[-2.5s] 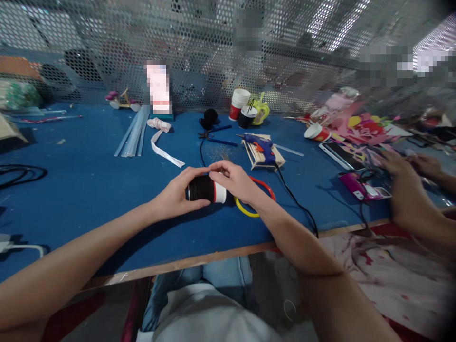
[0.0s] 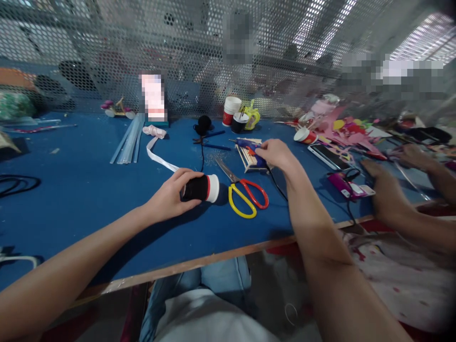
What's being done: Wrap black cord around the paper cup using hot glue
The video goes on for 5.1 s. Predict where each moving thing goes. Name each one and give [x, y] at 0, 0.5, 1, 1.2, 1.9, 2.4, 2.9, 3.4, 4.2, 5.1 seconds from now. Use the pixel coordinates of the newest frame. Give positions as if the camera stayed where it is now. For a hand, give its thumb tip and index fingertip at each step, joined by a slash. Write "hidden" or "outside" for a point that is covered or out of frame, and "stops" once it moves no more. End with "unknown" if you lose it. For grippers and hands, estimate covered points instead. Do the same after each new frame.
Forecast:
paper cup wrapped in black cord: [202, 188] [201, 188] [195, 181] [194, 180] [193, 181] [195, 181] [196, 183] [199, 186] [195, 184] [199, 186]
blue hot glue gun: [254, 150] [255, 140] [238, 158] [237, 167] [235, 178] [236, 174] stops
left hand: [199, 199]/[204, 175] [200, 197]/[204, 177] [196, 189]/[196, 168] [195, 186]/[194, 168] [195, 188]/[194, 169] [196, 191]/[196, 171] [197, 193]/[199, 172] [198, 196]/[201, 173] [196, 186]/[193, 173] [198, 194]/[197, 173]
right hand: [257, 150]/[259, 154] [259, 153]/[262, 146] [234, 171]/[233, 173] [233, 178]/[237, 178] [234, 187]/[252, 193] [235, 184]/[250, 190] [236, 183]/[250, 189] [234, 179]/[244, 187] [235, 185]/[251, 193] [235, 182]/[244, 188]

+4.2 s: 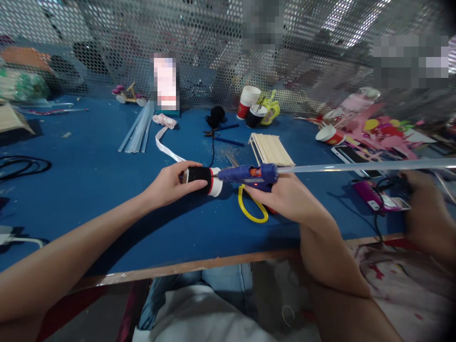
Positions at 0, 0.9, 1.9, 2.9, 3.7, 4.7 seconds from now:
paper cup wrapped in black cord: [203, 181] [207, 183] [209, 182] [219, 199] [216, 201] [221, 198]
blue hot glue gun: [252, 176] [253, 172] [273, 137] [272, 149] stops
left hand: [204, 183]/[202, 168] [206, 192]/[206, 169] [207, 193]/[209, 169] [211, 215]/[225, 194] [214, 208]/[216, 187] [211, 214]/[224, 189]
right hand: [248, 186]/[266, 197] [248, 182]/[259, 191] [270, 142]/[278, 151] [216, 173]/[207, 186] [230, 157]/[232, 166] [221, 171]/[231, 178]

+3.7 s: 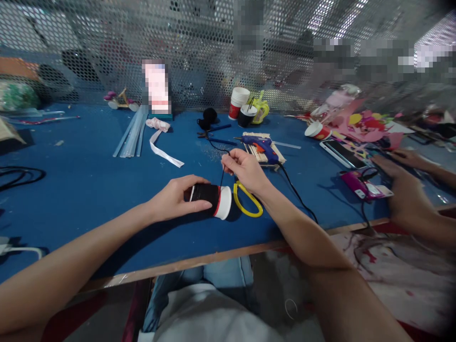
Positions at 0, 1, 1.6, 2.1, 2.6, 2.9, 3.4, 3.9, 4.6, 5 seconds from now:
paper cup wrapped in black cord: [212, 199] [216, 195] [212, 186] [210, 188] [212, 193] [211, 194] [210, 195] [202, 187] [197, 181] [194, 180]
blue hot glue gun: [261, 146] [261, 146] [261, 146] [261, 146] [261, 146] [261, 146] [261, 146] [261, 143] [259, 139] [244, 165]
left hand: [210, 205]/[212, 185] [207, 211]/[218, 186] [208, 203]/[208, 168] [208, 197]/[208, 175] [213, 196]/[210, 181] [213, 191]/[209, 182] [209, 191]/[209, 182] [201, 186]/[201, 176] [196, 180]/[196, 170] [194, 174]/[193, 168]
right hand: [223, 156]/[225, 164] [215, 170]/[225, 176] [215, 168]/[222, 173] [212, 171]/[218, 176] [205, 176]/[210, 176] [202, 179]/[208, 178] [209, 171]/[209, 170] [264, 154]/[265, 154] [256, 158]/[259, 160] [238, 179]/[240, 179]

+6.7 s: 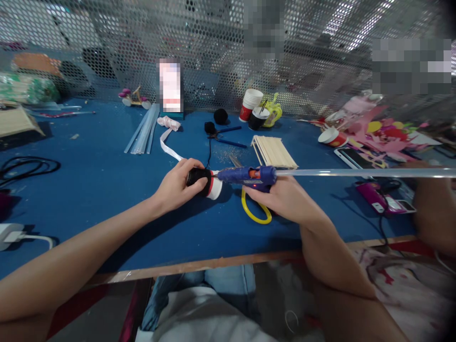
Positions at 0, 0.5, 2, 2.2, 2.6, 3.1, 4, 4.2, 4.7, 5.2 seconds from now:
blue hot glue gun: [252, 177] [251, 174] [252, 183] [252, 183] [252, 182] [248, 188] [258, 178] [283, 149] [275, 143] [269, 145]
right hand: [247, 187]/[257, 194] [246, 183]/[261, 192] [250, 194]/[258, 200] [248, 193]/[260, 199] [248, 192]/[263, 199] [247, 198]/[256, 202] [251, 191]/[256, 194] [271, 161]/[272, 158] [272, 146]/[281, 155] [268, 144]/[270, 146]

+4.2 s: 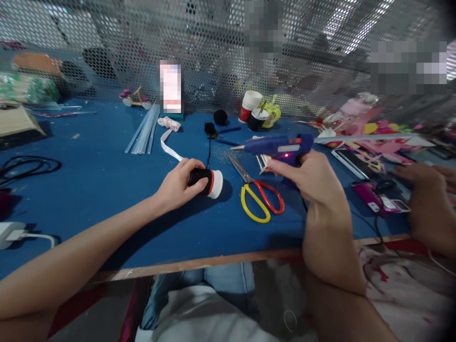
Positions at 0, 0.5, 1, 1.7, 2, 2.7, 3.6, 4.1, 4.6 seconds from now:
paper cup wrapped in black cord: [205, 181] [205, 182] [206, 183] [209, 186] [211, 191] [216, 197] [219, 190] [217, 182] [214, 183]
blue hot glue gun: [281, 149] [273, 144] [267, 146] [274, 151] stops
left hand: [204, 180]/[205, 170] [205, 180]/[205, 171] [205, 182]/[206, 171] [210, 187]/[210, 175] [212, 183]/[210, 179] [215, 194]/[215, 185] [215, 202]/[220, 186] [215, 198]/[213, 168] [214, 191]/[213, 172]
right hand: [270, 161]/[271, 158] [271, 147]/[280, 155] [267, 145]/[269, 147] [219, 160]/[218, 163] [226, 156]/[226, 161] [220, 161]/[223, 168] [217, 167]/[226, 173] [219, 162]/[227, 169] [217, 165]/[224, 171]

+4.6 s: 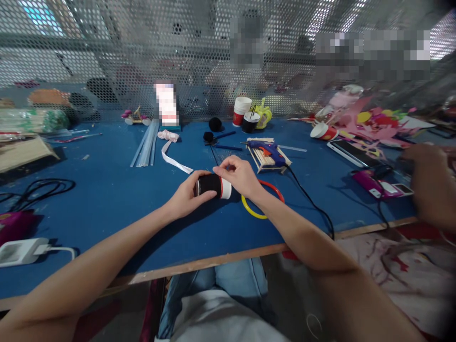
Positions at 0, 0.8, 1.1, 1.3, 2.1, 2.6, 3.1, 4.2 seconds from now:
paper cup wrapped in black cord: [214, 186] [223, 201] [225, 212] [223, 216] [212, 252] [213, 244] [213, 241] [181, 150]
small ball of black cord: [208, 137] [208, 137] [206, 147] [205, 149] [206, 157] [204, 168] [205, 170] [214, 178]
left hand: [214, 193]/[212, 175] [220, 215]/[226, 188] [221, 226]/[229, 196] [219, 229]/[229, 200] [195, 263]/[225, 239] [200, 255]/[226, 232] [201, 251]/[226, 229] [175, 152]/[179, 150]
right hand: [215, 168]/[222, 173] [211, 170]/[211, 164] [207, 154]/[204, 143] [202, 154]/[201, 147] [208, 162]/[209, 154] [207, 169]/[206, 164] [212, 171]/[207, 165] [219, 181]/[210, 175]

